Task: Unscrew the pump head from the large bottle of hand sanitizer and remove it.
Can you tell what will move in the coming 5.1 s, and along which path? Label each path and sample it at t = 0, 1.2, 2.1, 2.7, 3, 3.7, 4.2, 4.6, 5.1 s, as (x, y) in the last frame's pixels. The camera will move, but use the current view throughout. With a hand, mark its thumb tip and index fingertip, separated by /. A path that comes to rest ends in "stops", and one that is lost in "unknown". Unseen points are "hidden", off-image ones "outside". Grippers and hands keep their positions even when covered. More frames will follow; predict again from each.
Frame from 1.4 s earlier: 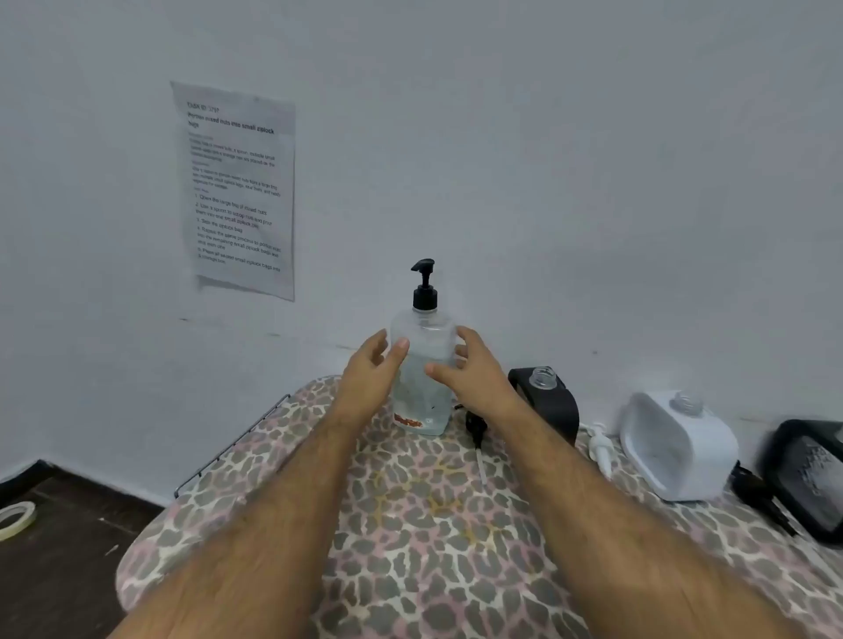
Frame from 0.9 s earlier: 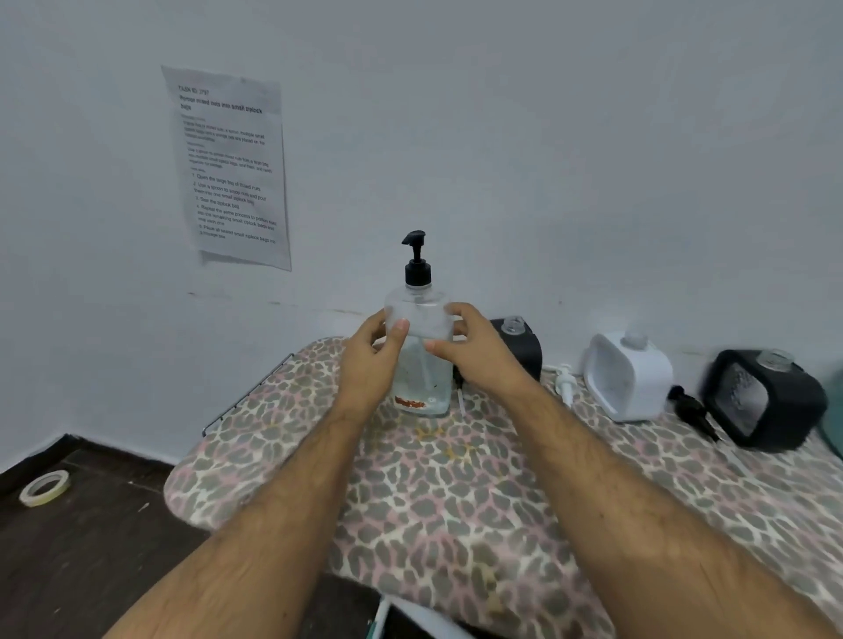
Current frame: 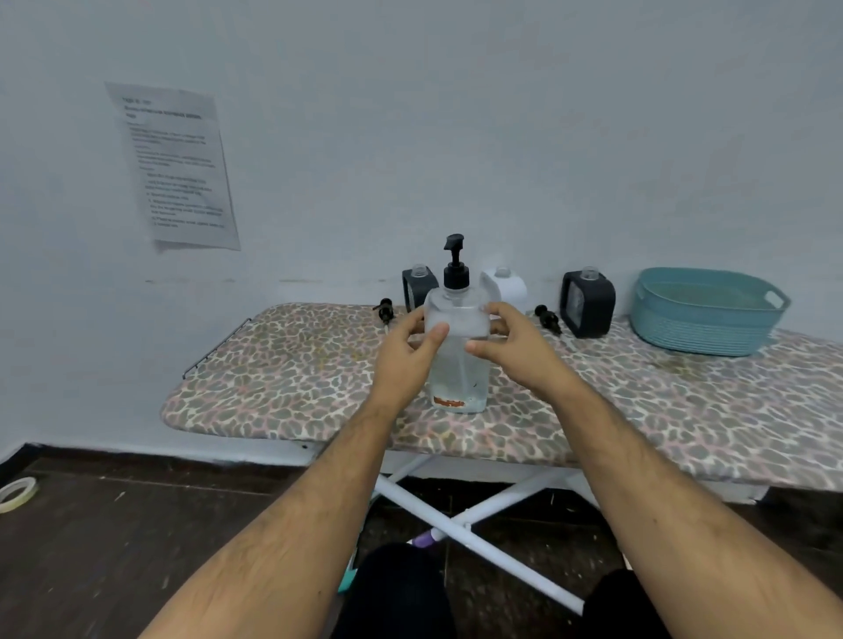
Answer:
black pump head with long tube: (456, 269) (468, 266) stops
left hand: (448, 320)/(440, 306) (480, 276)/(484, 270) (473, 260)/(485, 270) (454, 259)/(472, 260) (469, 275)/(470, 270) (461, 261)/(473, 261) (461, 263)/(464, 267) (457, 261)/(465, 259) (470, 267)/(479, 267)
right hand: (464, 344)/(474, 311) (440, 363)/(473, 330) (442, 363)/(474, 332) (443, 367)/(473, 324) (477, 343)/(475, 320) (486, 336)/(469, 326) stops

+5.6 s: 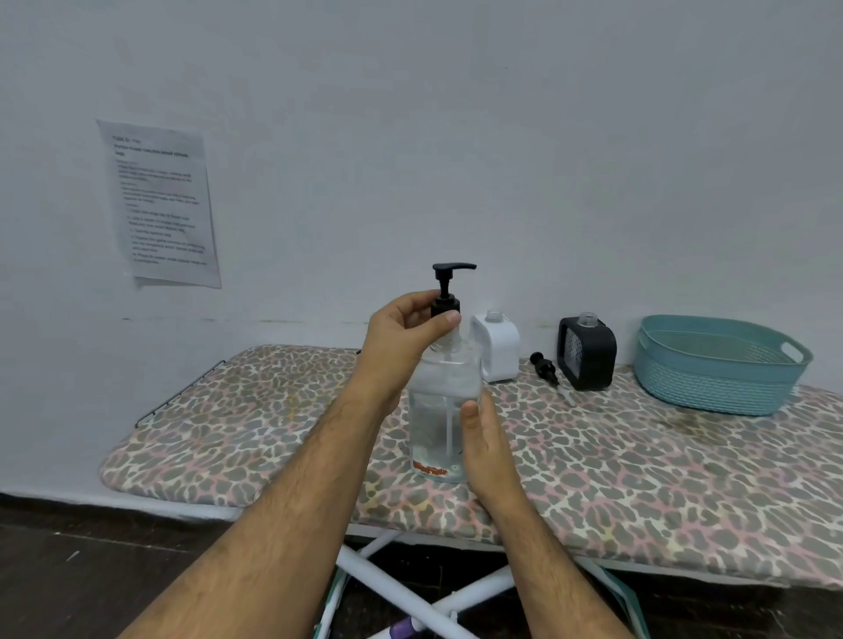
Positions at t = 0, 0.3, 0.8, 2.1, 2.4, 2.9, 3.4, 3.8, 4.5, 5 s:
black pump head with long tube: (445, 299) (439, 261) (428, 189) (360, 145) (348, 148) (263, 172) (227, 285) (255, 333) (297, 372) (295, 371)
left hand: (452, 320)/(445, 298) (450, 278)/(438, 259) (444, 202)/(431, 188) (378, 157)/(369, 149) (365, 158)/(362, 155) (282, 174)/(290, 179) (242, 279)/(259, 289) (270, 325)/(271, 346) (312, 376)/(283, 394) (310, 365)/(294, 375)

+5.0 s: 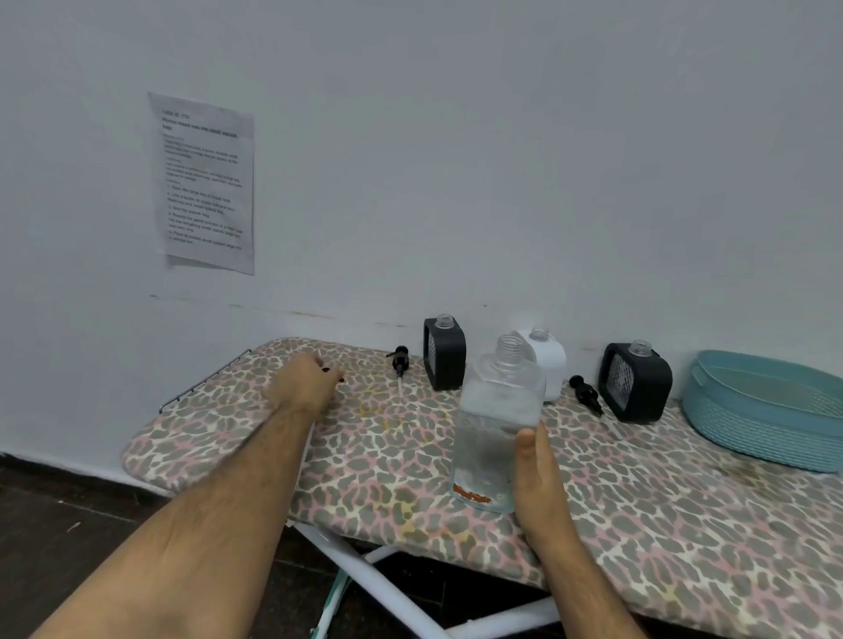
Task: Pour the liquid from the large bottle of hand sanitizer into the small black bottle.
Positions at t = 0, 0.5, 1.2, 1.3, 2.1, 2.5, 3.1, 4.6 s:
large clear sanitizer bottle: (497, 426) (498, 426) (451, 413) (431, 405) (382, 382) (382, 382) (379, 386) (506, 445)
black pump head with long tube: (328, 372) (321, 389) stops
small black square bottle: (444, 353) (444, 353) (444, 353) (444, 353) (444, 353) (435, 347) (492, 420) (649, 517)
left hand: (343, 366)/(324, 375) (497, 421)/(477, 388) (475, 432)/(443, 379) (456, 421)/(422, 372) (405, 396)/(372, 359) (402, 403)/(377, 361) (407, 402)/(373, 366) (529, 480)/(493, 408)
right hand: (529, 430)/(506, 394) (578, 428)/(519, 407) (567, 421)/(522, 410) (549, 418)/(512, 415) (426, 352)/(469, 333) (425, 348)/(452, 343) (492, 412)/(511, 402) (598, 500)/(636, 457)

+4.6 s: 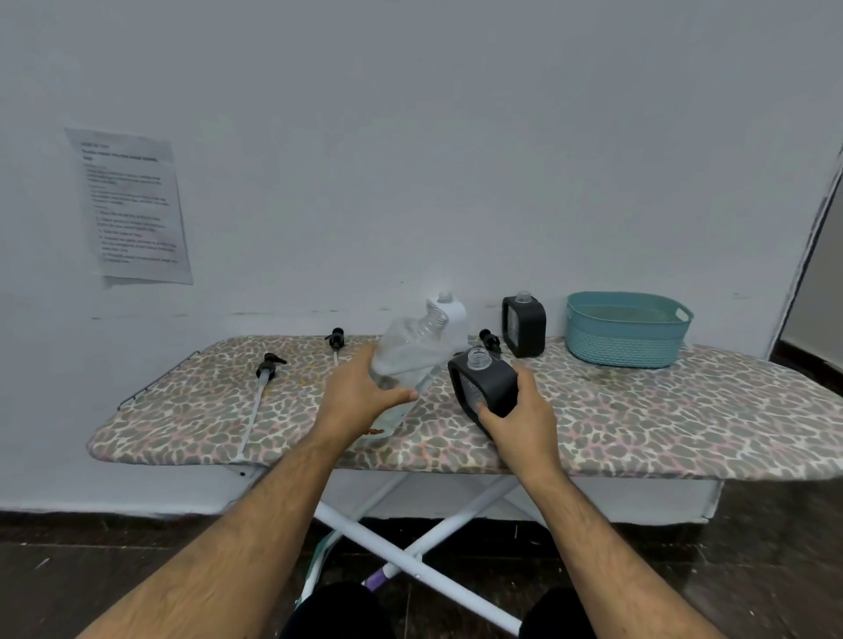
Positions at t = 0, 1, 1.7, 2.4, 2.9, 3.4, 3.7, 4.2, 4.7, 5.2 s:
large clear sanitizer bottle: (403, 372) (422, 372) (424, 368) (431, 362) (433, 358) (435, 355) stops
small black square bottle: (482, 387) (508, 377) (513, 377) (525, 376) (531, 376) (536, 376) (538, 377) stops
left hand: (420, 391)/(393, 347) (432, 391)/(410, 344) (432, 391)/(414, 342) (436, 388)/(424, 338) (439, 384)/(428, 333) (437, 380)/(430, 330) stops
right hand: (474, 399)/(498, 366) (489, 401)/(513, 373) (491, 402)/(514, 372) (497, 397)/(521, 369) (500, 397)/(525, 369) (501, 398)/(523, 373) stops

